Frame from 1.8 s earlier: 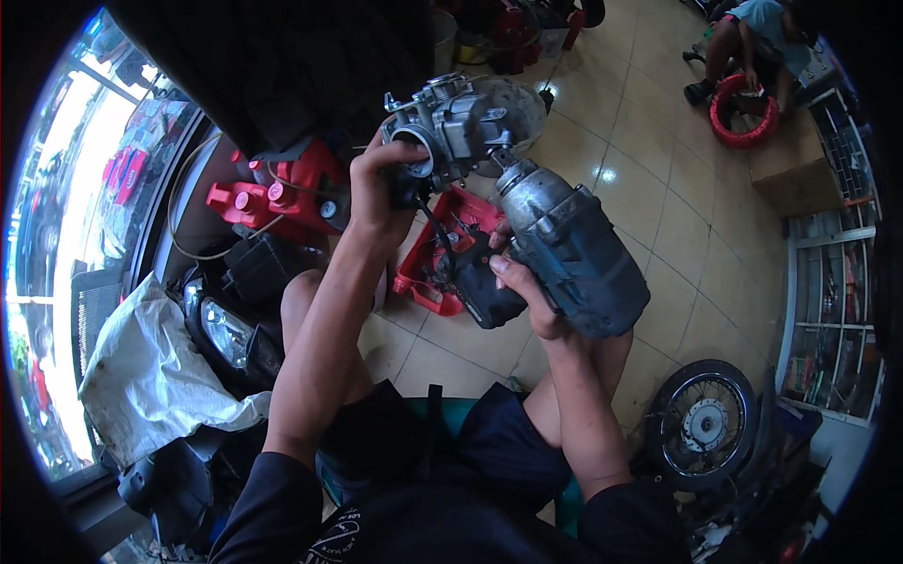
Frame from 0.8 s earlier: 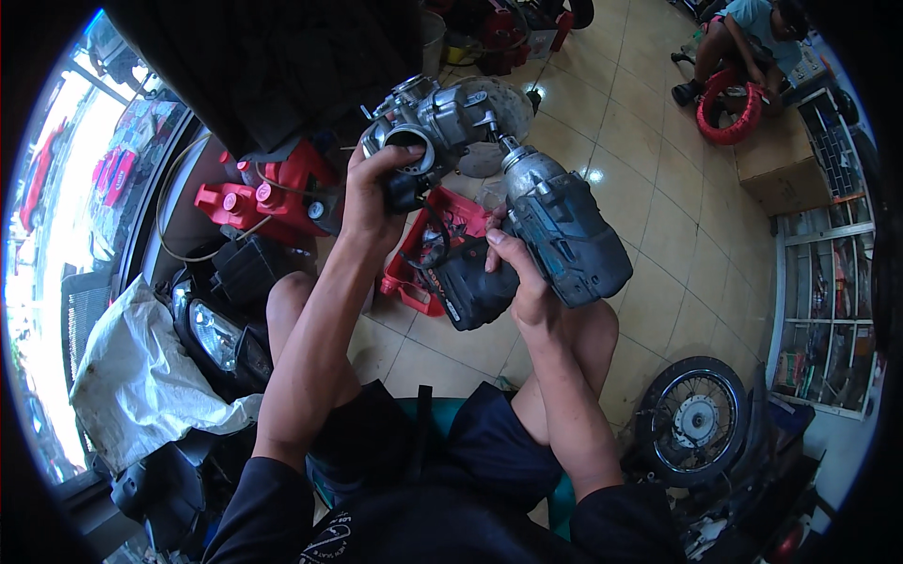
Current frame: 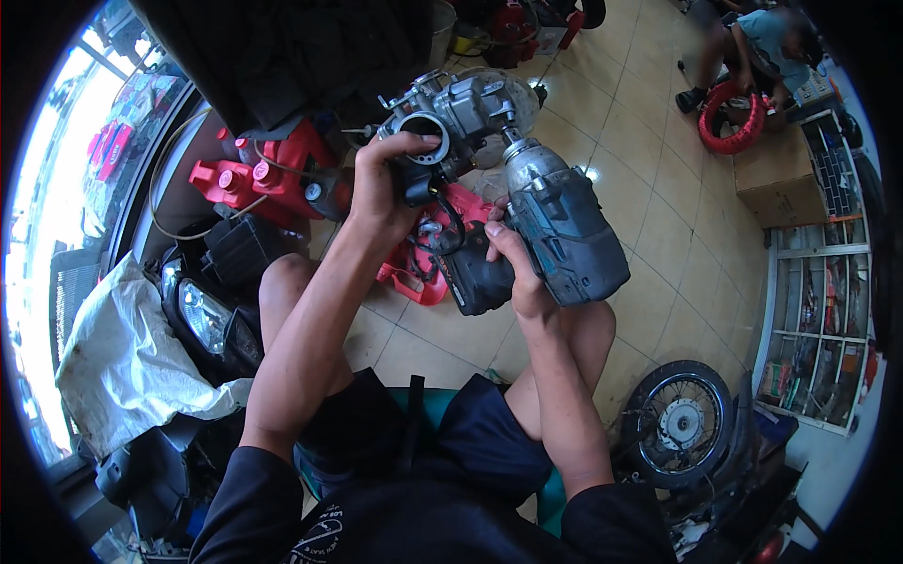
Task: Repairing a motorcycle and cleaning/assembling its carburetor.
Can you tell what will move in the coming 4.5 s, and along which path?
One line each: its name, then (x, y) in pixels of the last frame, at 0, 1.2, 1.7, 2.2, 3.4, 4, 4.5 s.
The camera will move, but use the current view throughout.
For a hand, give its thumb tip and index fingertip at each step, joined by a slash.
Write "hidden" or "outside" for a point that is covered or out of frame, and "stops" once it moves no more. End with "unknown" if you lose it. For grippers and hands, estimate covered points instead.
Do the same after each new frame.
silver metal carburetor: (444, 120) (426, 118) (428, 115) (421, 117) (420, 116) (425, 117) (429, 117)
teal cordless impact wrench: (550, 233) (542, 232) (529, 226) (521, 229) (517, 230) (514, 234) (511, 234)
left hand: (419, 142)/(433, 129) (416, 140)/(404, 96) (410, 132)/(410, 104) (395, 115)/(417, 112) (393, 118)/(414, 114) (399, 120)/(421, 118) (403, 118)/(424, 117)
right hand: (495, 221)/(497, 221) (494, 236)/(496, 212) (491, 229)/(484, 212) (476, 236)/(475, 219) (476, 233)/(472, 222) (468, 239)/(469, 225) (466, 239)/(463, 228)

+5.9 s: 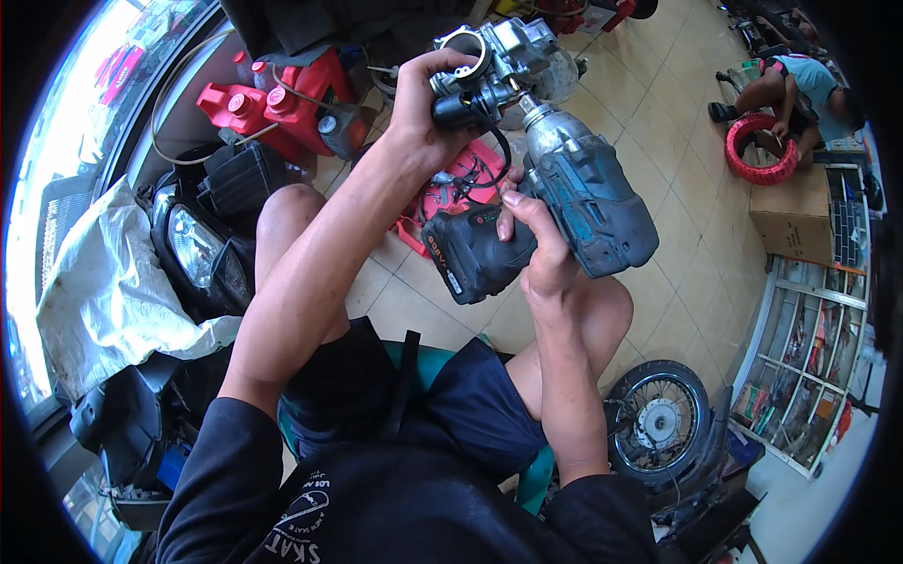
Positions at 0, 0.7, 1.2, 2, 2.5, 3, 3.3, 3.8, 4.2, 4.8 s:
silver metal carburetor: (494, 68) (504, 74) (503, 63) (488, 56) (506, 65) (518, 59) (517, 55) (517, 59) (497, 53) (391, 7)
teal cordless impact wrench: (571, 200) (568, 197) (569, 209) (584, 200) (563, 202) (552, 215) (558, 208) (558, 211) (556, 204) (559, 193)
left hand: (464, 58)/(485, 68) (475, 63)/(495, 74) (464, 57)/(495, 62) (455, 51)/(492, 55) (466, 61)/(509, 66) (475, 55)/(536, 53) (475, 52)/(530, 51) (477, 56)/(529, 54) (459, 49)/(513, 45) (314, 3)/outside
right hand: (518, 194)/(517, 180) (513, 192)/(511, 179) (515, 204)/(513, 183) (533, 192)/(528, 175) (490, 190)/(496, 188) (477, 194)/(475, 191) (485, 190)/(490, 180) (487, 194)/(505, 174) (494, 192)/(504, 160) (510, 170)/(517, 176)

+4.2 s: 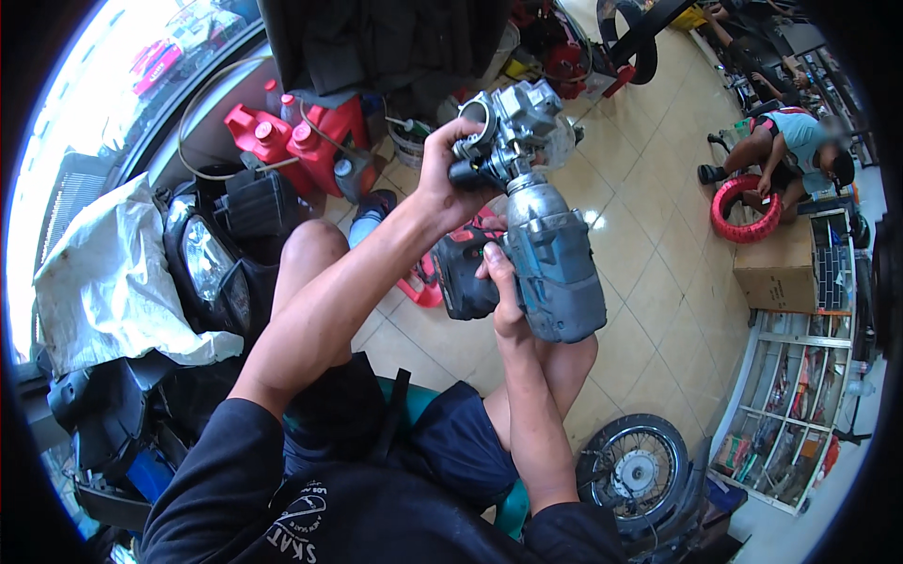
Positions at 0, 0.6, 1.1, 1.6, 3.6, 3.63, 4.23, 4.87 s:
silver metal carburetor: (506, 128) (432, 88) outside hidden (507, 2) (500, 3) (593, 10) outside
teal cordless impact wrench: (543, 262) (546, 253) (507, 248) (444, 340) (485, 266) stops
left hand: (477, 123)/(520, 121) (374, 72)/(494, 44) outside unknown
right hand: (493, 249)/(504, 223) (508, 231)/(513, 237) (467, 232)/(471, 238) (462, 239)/(466, 245) stops

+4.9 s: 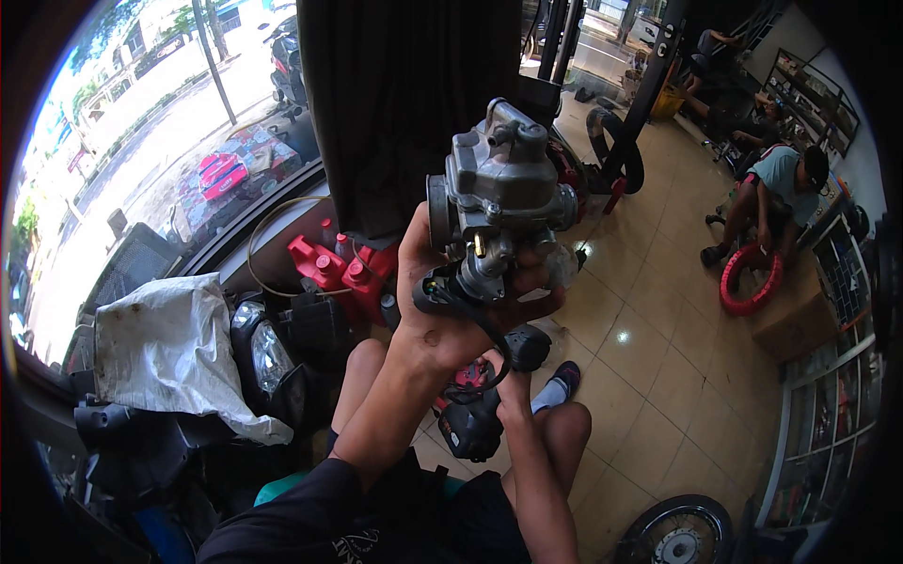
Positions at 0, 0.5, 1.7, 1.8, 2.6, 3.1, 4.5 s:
silver metal carburetor: (498, 200) (529, 210) (481, 246) (477, 255) (404, 390) (406, 330) (401, 336)
teal cordless impact wrench: (508, 369) (501, 367) (492, 370) (490, 364) (487, 357) stops
left hand: (431, 202)/(523, 217) (447, 209)/(524, 212) (437, 279)/(500, 177) (434, 279)/(501, 175) (336, 355)/(413, 238) (405, 355)/(463, 196) (374, 302)/(437, 172)
right hand: (484, 350)/(486, 350) (482, 352)/(481, 351) (467, 356)/(469, 356) (467, 355)/(470, 354) (462, 350)/(466, 359) (464, 350)/(467, 358) (469, 346)/(469, 355)

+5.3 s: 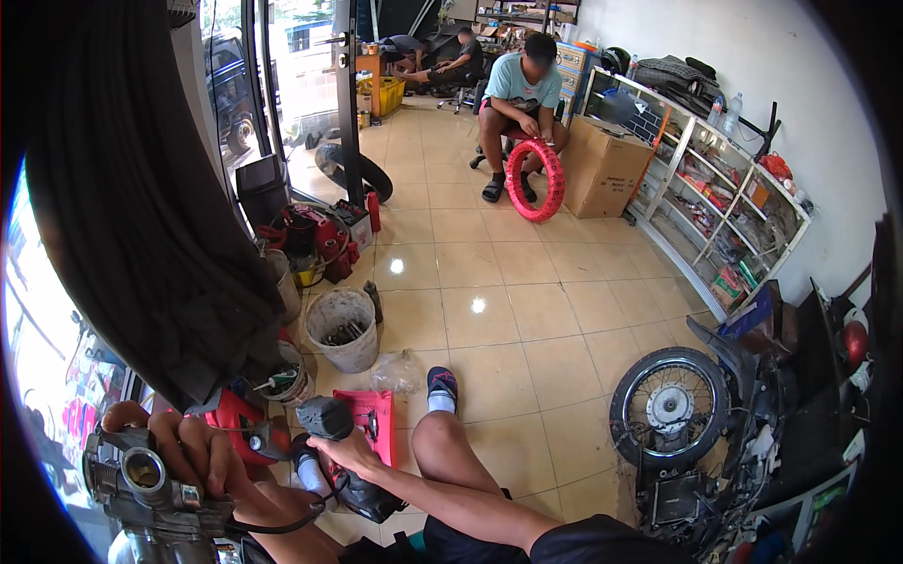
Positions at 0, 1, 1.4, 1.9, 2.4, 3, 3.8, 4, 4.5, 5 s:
silver metal carburetor: (152, 493) (248, 395) (266, 388) (264, 395) (264, 391) (272, 391) (283, 393) (286, 395) (286, 398) (294, 393)
teal cordless impact wrench: (332, 430) (370, 401) (389, 394) (375, 407) (368, 406) stops
left hand: (139, 478)/(118, 401) (231, 409)/(262, 390) (253, 401)/(273, 391) (252, 399)/(266, 394) (254, 398)/(270, 392) (259, 398)/(274, 397) (268, 397)/(285, 402) (269, 397)/(287, 402) (272, 398)/(291, 404) (276, 393)/(301, 403)
right hand: (311, 440)/(319, 444) (345, 404)/(349, 407) (367, 402)/(367, 397) (351, 416)/(350, 406) (342, 412)/(346, 403) (341, 411)/(342, 410) (341, 414)/(346, 415) (341, 414)/(344, 415) (332, 417)/(338, 422) (337, 412)/(340, 415)

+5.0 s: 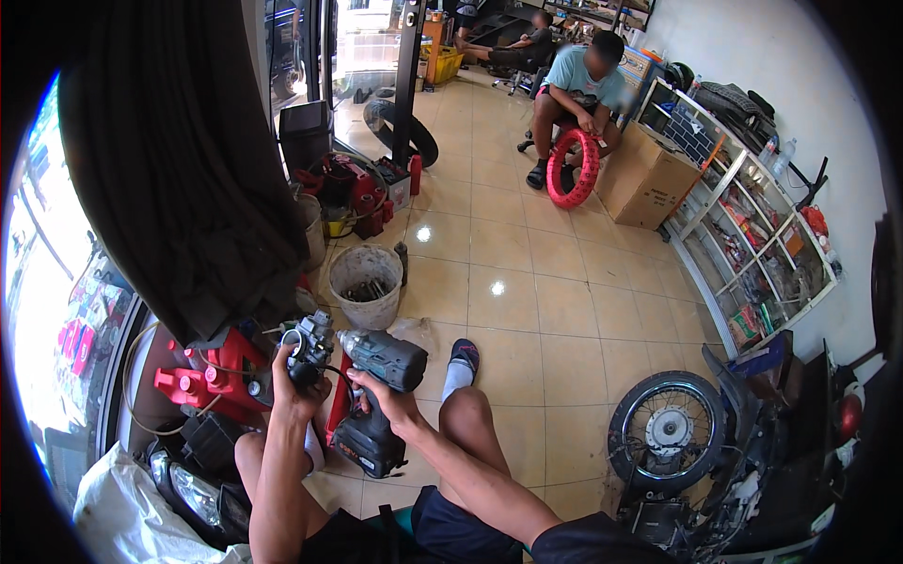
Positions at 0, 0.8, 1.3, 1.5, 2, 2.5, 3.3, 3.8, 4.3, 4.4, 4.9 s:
teal cordless impact wrench: (382, 374) (376, 377) (375, 378) (373, 379) (374, 379) (373, 379) (368, 381) stops
right hand: (353, 371)/(355, 374) (345, 379)/(349, 372) (344, 378)/(347, 368) (343, 380)/(345, 371) (342, 378)/(346, 370) (343, 378)/(345, 370) (338, 380)/(343, 375) stops

